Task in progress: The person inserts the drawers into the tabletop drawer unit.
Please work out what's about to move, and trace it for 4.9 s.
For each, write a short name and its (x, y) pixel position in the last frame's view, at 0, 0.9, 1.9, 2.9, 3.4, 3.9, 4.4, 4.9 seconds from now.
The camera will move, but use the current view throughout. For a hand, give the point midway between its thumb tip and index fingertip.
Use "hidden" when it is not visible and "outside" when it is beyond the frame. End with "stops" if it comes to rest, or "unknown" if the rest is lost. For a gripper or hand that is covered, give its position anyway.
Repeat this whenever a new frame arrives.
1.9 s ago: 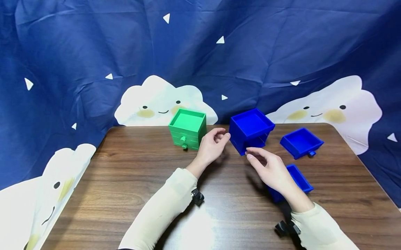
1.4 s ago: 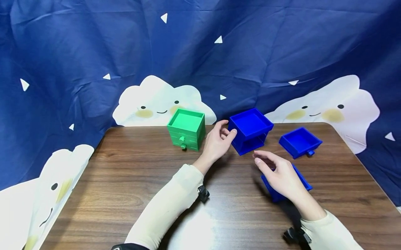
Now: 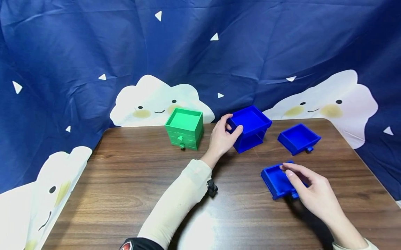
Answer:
blue plastic drawer: (285, 179) (285, 179) (285, 179) (285, 179) (287, 178) (287, 178) (287, 175) (282, 171)
right hand: (288, 168) (305, 180) (307, 192) (298, 194) (299, 194) (297, 194) (298, 190) (293, 186)

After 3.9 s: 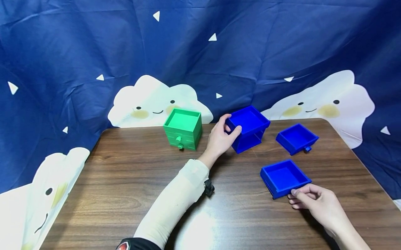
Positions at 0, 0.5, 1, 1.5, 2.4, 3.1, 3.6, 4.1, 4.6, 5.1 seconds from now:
blue plastic drawer: (286, 178) (285, 175) (280, 171) (275, 165) (267, 158) (261, 152) (258, 150) (257, 148) stops
right hand: (296, 194) (296, 190) (291, 186) (287, 179) (278, 169) (273, 164) (270, 161) (267, 159) stops

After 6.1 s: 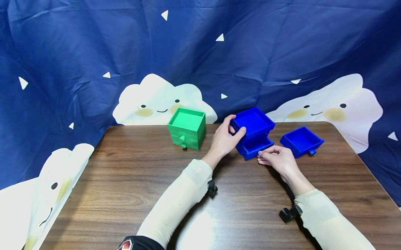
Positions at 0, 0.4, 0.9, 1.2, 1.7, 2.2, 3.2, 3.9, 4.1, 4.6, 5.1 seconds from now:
right hand: (264, 154) (262, 151) (259, 148) (259, 147) (262, 148) (267, 149) (283, 153) (301, 153) (305, 154) (316, 154) (320, 155)

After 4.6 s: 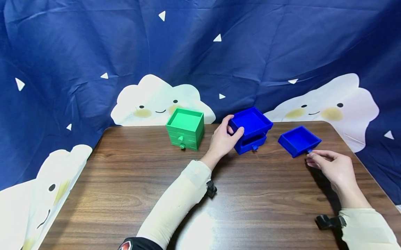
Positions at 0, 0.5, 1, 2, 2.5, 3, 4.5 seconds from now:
blue plastic drawer: (300, 140) (300, 140) (300, 140) (300, 141) (301, 143) (301, 145) (287, 149)
right hand: (313, 153) (318, 154) (315, 150) (310, 152) (311, 154) (312, 154) (301, 160)

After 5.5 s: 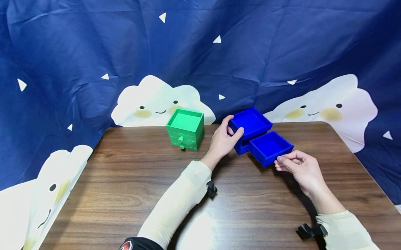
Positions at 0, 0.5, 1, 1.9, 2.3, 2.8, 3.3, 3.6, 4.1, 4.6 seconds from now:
blue plastic drawer: (271, 148) (266, 146) (265, 145) (263, 144) (263, 144) (261, 142) (259, 140) (257, 139) (254, 137) (252, 136)
right hand: (282, 159) (278, 156) (275, 156) (274, 155) (274, 155) (271, 153) (268, 150) (266, 147) (263, 143) (261, 140)

